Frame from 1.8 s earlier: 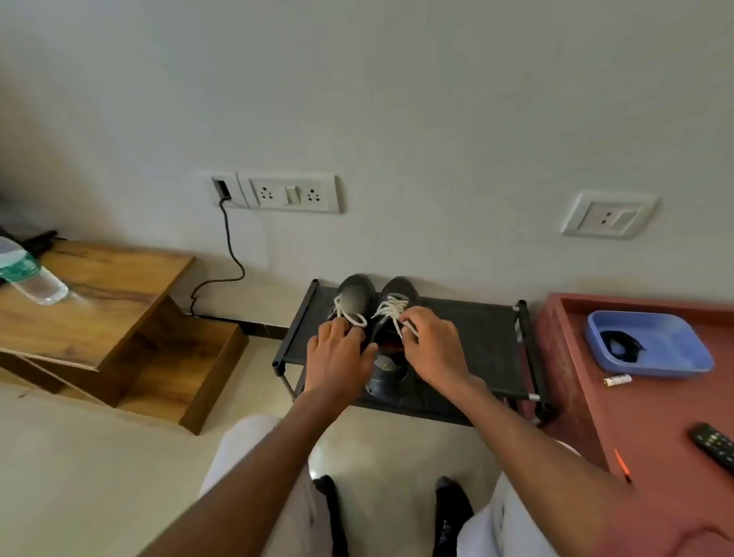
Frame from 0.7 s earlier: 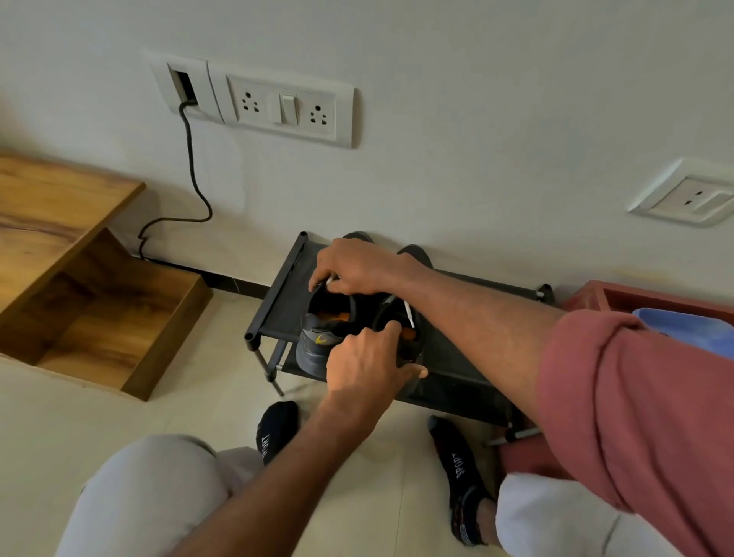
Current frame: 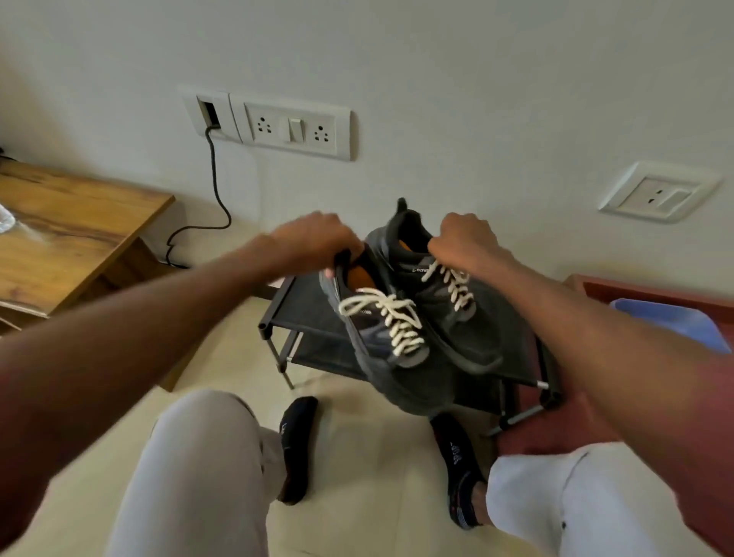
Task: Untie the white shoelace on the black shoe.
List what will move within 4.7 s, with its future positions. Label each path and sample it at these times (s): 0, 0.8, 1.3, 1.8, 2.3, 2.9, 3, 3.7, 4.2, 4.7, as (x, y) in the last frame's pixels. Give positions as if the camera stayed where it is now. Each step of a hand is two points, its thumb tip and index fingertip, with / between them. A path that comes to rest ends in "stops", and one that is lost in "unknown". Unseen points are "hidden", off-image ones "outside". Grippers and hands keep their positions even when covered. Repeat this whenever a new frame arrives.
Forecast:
black sneaker: (442, 293) (443, 306) (430, 302) (424, 299) (418, 299) stops
black sneaker: (388, 331) (388, 298) (382, 287) (375, 285) (367, 285) (376, 289) stops
white shoelace: (454, 283) (454, 283) (454, 283) (454, 283) (454, 283) (437, 266) (440, 271) (443, 269) (448, 261) (443, 269)
left hand: (335, 260)/(345, 264) (400, 300)/(352, 291) (396, 333)/(345, 283) (394, 331)/(342, 280) (379, 313)/(344, 267) (411, 270)/(420, 252) (415, 273)/(423, 263) (424, 269)/(428, 264) (415, 231)/(416, 235) (419, 275)/(406, 277)
right hand: (442, 247)/(447, 250) (443, 279)/(464, 288) (412, 308)/(449, 288) (409, 303)/(446, 285) (407, 297)/(436, 284) (434, 271)/(420, 259) (437, 269)/(425, 259) (441, 277)/(432, 267) (444, 270)/(439, 270) (438, 267)/(435, 267)

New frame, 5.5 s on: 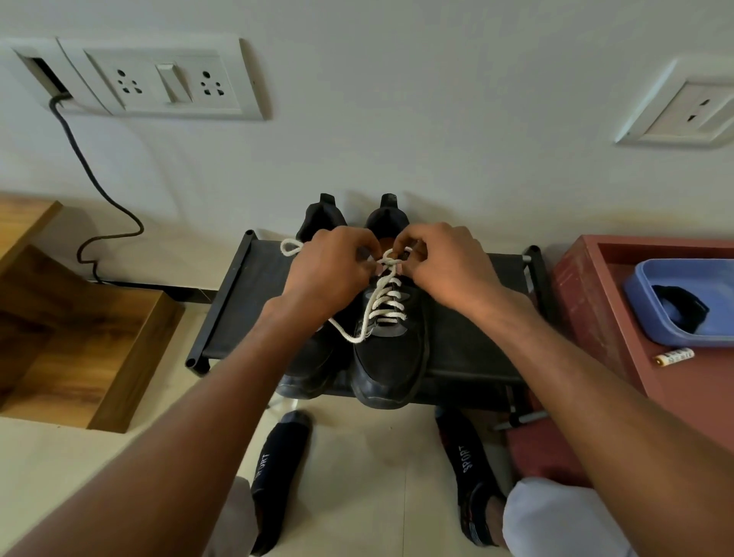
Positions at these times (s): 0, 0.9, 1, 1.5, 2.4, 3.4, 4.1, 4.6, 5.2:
white shoelace: (384, 293) (384, 287) (386, 285) (384, 276) (391, 293) stops
left hand: (374, 259)/(382, 257) (373, 255)/(382, 251) (374, 240)/(379, 240) (310, 161)/(304, 161) (391, 261)/(393, 254) (403, 264)/(400, 260) (401, 258)/(394, 255) (399, 250)/(387, 256) (396, 253)/(388, 249)
right hand: (398, 264)/(393, 254) (397, 259)/(396, 255) (402, 259)/(400, 254) (396, 217)/(396, 245) (386, 335)/(401, 240) (388, 335)/(401, 255) stops

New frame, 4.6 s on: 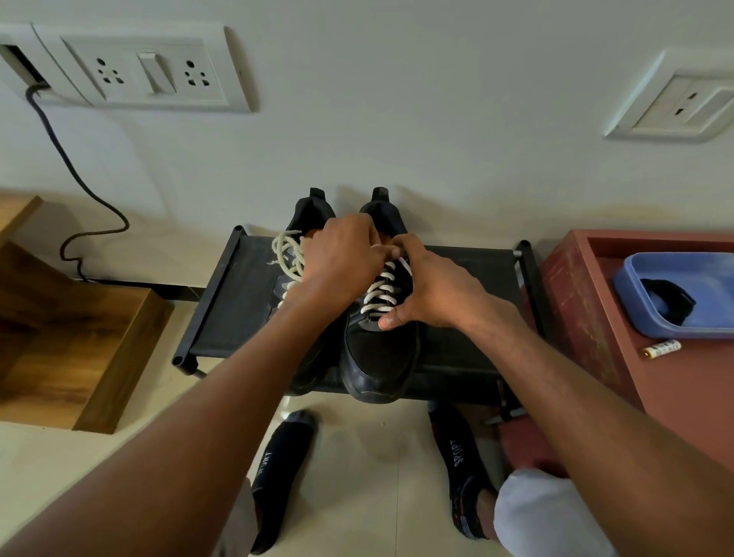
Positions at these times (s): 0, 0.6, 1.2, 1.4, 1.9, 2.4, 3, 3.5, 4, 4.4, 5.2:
left hand: (390, 244)/(377, 251) (387, 247)/(378, 243) (383, 236)/(373, 233) (384, 258)/(383, 252) (329, 252)/(319, 261) (388, 303)/(372, 245) (392, 303)/(368, 241) (392, 303)/(365, 241) (392, 302)/(364, 238) (389, 302)/(360, 240) (385, 264)/(375, 264)
right hand: (379, 331)/(390, 246) (380, 331)/(391, 246) (380, 331)/(392, 246) (380, 331)/(391, 250) (379, 311)/(386, 251) (373, 254)/(373, 252) (388, 253)/(382, 254) (371, 264)/(366, 257) (394, 251)/(390, 231) (457, 215)/(441, 216) (372, 339)/(384, 239)

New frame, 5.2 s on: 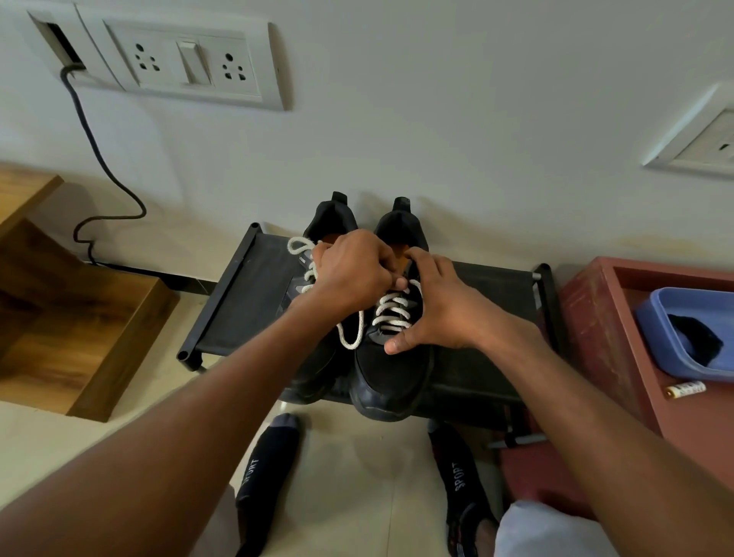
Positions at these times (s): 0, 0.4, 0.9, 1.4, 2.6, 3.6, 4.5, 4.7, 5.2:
left hand: (405, 277)/(395, 275) (390, 267)/(385, 273) (400, 262)/(399, 264) (402, 268)/(400, 269) (392, 272)/(400, 270) (403, 270)/(398, 268) (364, 253)/(366, 247) (380, 253)/(378, 234) (387, 284)/(404, 238)
right hand: (386, 352)/(405, 250) (390, 350)/(411, 250) (390, 352)/(415, 258) (389, 352)/(415, 260) (387, 355)/(413, 262) (391, 353)/(405, 264) (417, 268)/(405, 259) (416, 271)/(400, 276) (403, 266)/(402, 262)

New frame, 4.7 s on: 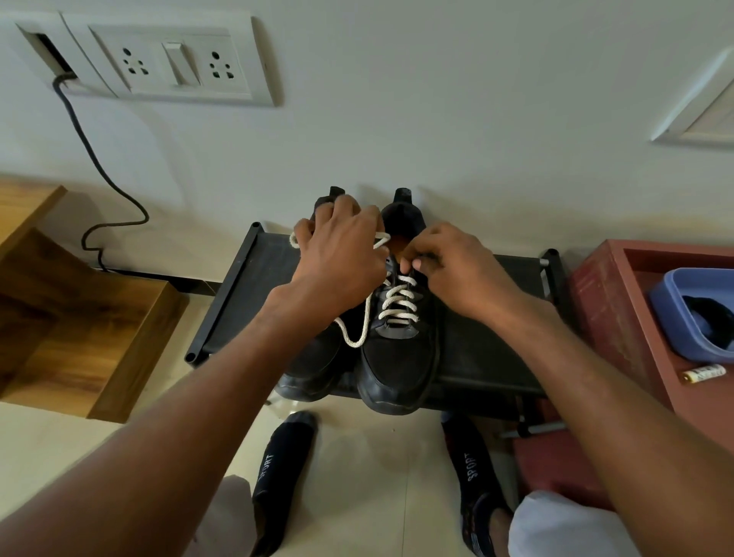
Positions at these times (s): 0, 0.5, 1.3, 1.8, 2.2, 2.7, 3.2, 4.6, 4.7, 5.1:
left hand: (379, 247)/(377, 228) (388, 278)/(403, 230) (396, 321)/(389, 240) (398, 321)/(382, 246) (400, 321)/(381, 247) (401, 322)/(381, 249) (401, 320)/(381, 248) (402, 287)/(401, 278) (402, 285)/(400, 276) (409, 269)/(402, 261)
right hand: (417, 263)/(401, 270) (403, 259)/(402, 255) (406, 268)/(402, 274) (403, 265)/(398, 267) (400, 275)/(396, 262) (404, 280)/(393, 263) (415, 263)/(405, 230) (388, 348)/(407, 246) (390, 348)/(410, 247) (391, 348)/(412, 257)

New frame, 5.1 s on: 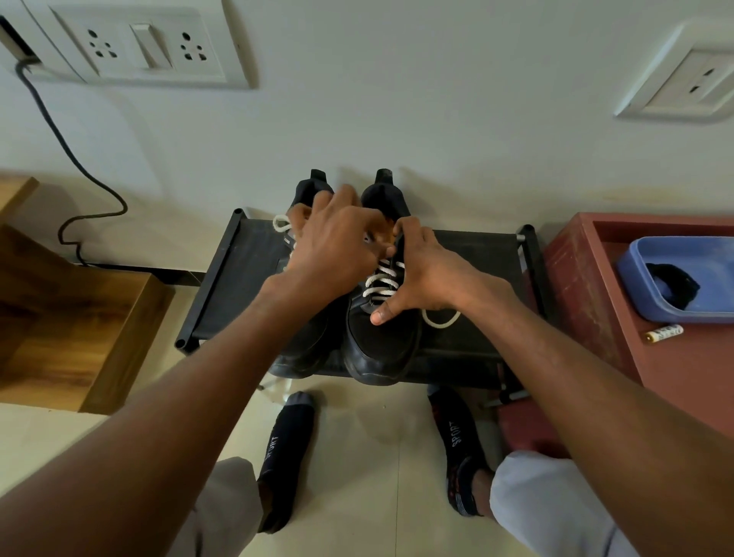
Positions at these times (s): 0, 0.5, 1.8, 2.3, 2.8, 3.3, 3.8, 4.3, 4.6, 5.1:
white shoelace: (382, 280) (383, 280) (382, 281) (377, 266) (382, 280) (379, 276) (381, 282) (375, 281) (377, 285) (384, 280)
left hand: (392, 248)/(385, 240) (377, 248)/(374, 250) (385, 257)/(388, 246) (349, 168)/(352, 182) (382, 251)/(381, 251) (377, 211)/(371, 222) (381, 240)/(378, 247) (324, 231)/(312, 220) (370, 268)/(370, 191) (378, 313)/(365, 228)
right hand: (377, 324)/(394, 237) (378, 323)/(397, 234) (377, 325)/(392, 237) (379, 326)/(392, 239) (379, 326)/(395, 237) (379, 325)/(396, 236) (379, 324)/(396, 238) (378, 258)/(374, 256) (379, 262)/(379, 261) (412, 261)/(406, 267)

